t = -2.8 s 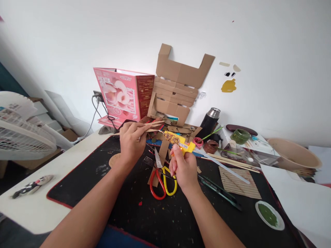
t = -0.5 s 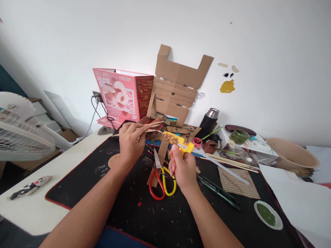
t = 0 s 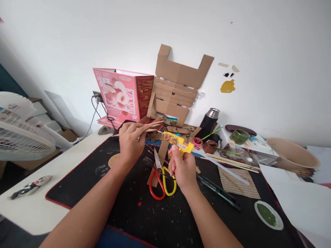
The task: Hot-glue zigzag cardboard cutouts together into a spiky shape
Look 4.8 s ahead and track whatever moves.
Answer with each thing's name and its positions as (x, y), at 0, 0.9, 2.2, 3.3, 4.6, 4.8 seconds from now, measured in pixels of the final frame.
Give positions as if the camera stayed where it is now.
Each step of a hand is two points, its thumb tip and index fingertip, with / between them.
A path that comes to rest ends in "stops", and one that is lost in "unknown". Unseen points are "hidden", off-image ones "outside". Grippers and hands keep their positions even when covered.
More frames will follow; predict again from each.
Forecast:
yellow hot glue gun: (178, 143) (178, 143) (150, 162) (148, 166) stops
spiky zigzag cardboard shape: (145, 127) (145, 128) (137, 120) (140, 123) (164, 144) (164, 143)
left hand: (146, 129)/(152, 126) (147, 129)/(152, 126) (135, 123)/(141, 119) (140, 124)/(138, 118) (149, 134)/(150, 123) (144, 133)/(145, 127)
right hand: (174, 144)/(170, 157) (174, 144)/(168, 155) (142, 163)/(143, 172) (162, 149)/(160, 160) (169, 150)/(168, 158) (169, 149)/(172, 161)

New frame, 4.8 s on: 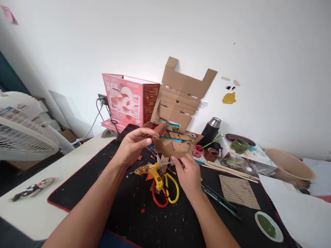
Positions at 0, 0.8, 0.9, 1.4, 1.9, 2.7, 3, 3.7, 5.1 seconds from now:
spiky zigzag cardboard shape: (169, 149) (165, 151) (166, 151) (164, 153) (169, 149) (169, 149) (170, 148) (165, 152) (177, 144)
left hand: (153, 140)/(154, 134) (152, 139)/(152, 138) (152, 138)/(151, 138) (144, 131)/(144, 132) (137, 124)/(136, 127) (154, 133)/(153, 127) (154, 133)/(153, 134) (153, 138)/(156, 139) (163, 145)/(163, 144)
right hand: (174, 156)/(176, 168) (172, 157)/(172, 166) (172, 158)/(172, 167) (171, 158)/(171, 167) (174, 156)/(178, 170) (173, 157)/(171, 164) (174, 156)/(176, 168) (171, 159)/(167, 162) (178, 151)/(178, 161)

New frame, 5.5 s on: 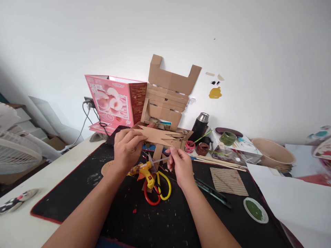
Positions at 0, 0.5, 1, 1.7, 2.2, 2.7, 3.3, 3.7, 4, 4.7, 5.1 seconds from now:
left hand: (143, 138)/(147, 139) (142, 138)/(147, 138) (141, 138)/(147, 138) (139, 137)/(145, 137) (139, 136)/(145, 137) (141, 137)/(146, 137) (139, 136)/(144, 137) (143, 138)/(148, 139) (143, 138)/(148, 139) (144, 138)/(149, 140) (145, 139)/(148, 131)
right hand: (172, 146)/(166, 153) (178, 142)/(167, 153) (171, 145)/(168, 157) (172, 144)/(170, 155) (174, 144)/(165, 153) (169, 147)/(166, 157) (170, 145)/(171, 159) (171, 146)/(169, 154) (170, 146)/(172, 160) (180, 142)/(169, 151) (170, 146)/(168, 154)

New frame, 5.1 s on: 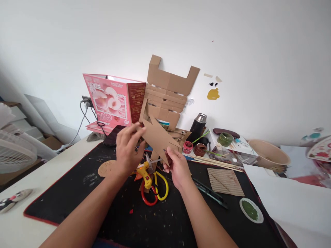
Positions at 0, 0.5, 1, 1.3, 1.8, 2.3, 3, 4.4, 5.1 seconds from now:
spiky zigzag cardboard shape: (158, 138) (154, 137) (138, 129) (142, 129) (142, 129) (138, 128) (143, 130) (155, 143) (162, 142)
left hand: (143, 139)/(146, 131) (156, 142)/(154, 154) (140, 132)/(139, 141) (144, 134)/(144, 145) (145, 136)/(145, 146) (141, 133)/(141, 144) (145, 136)/(145, 145) (151, 142)/(148, 150) (141, 137)/(142, 132)
right hand: (167, 146)/(166, 154) (165, 147)/(162, 155) (162, 149)/(157, 157) (161, 150)/(154, 160) (157, 152)/(153, 163) (158, 151)/(153, 161) (157, 152)/(153, 161) (164, 148)/(162, 162) (170, 145)/(170, 155)

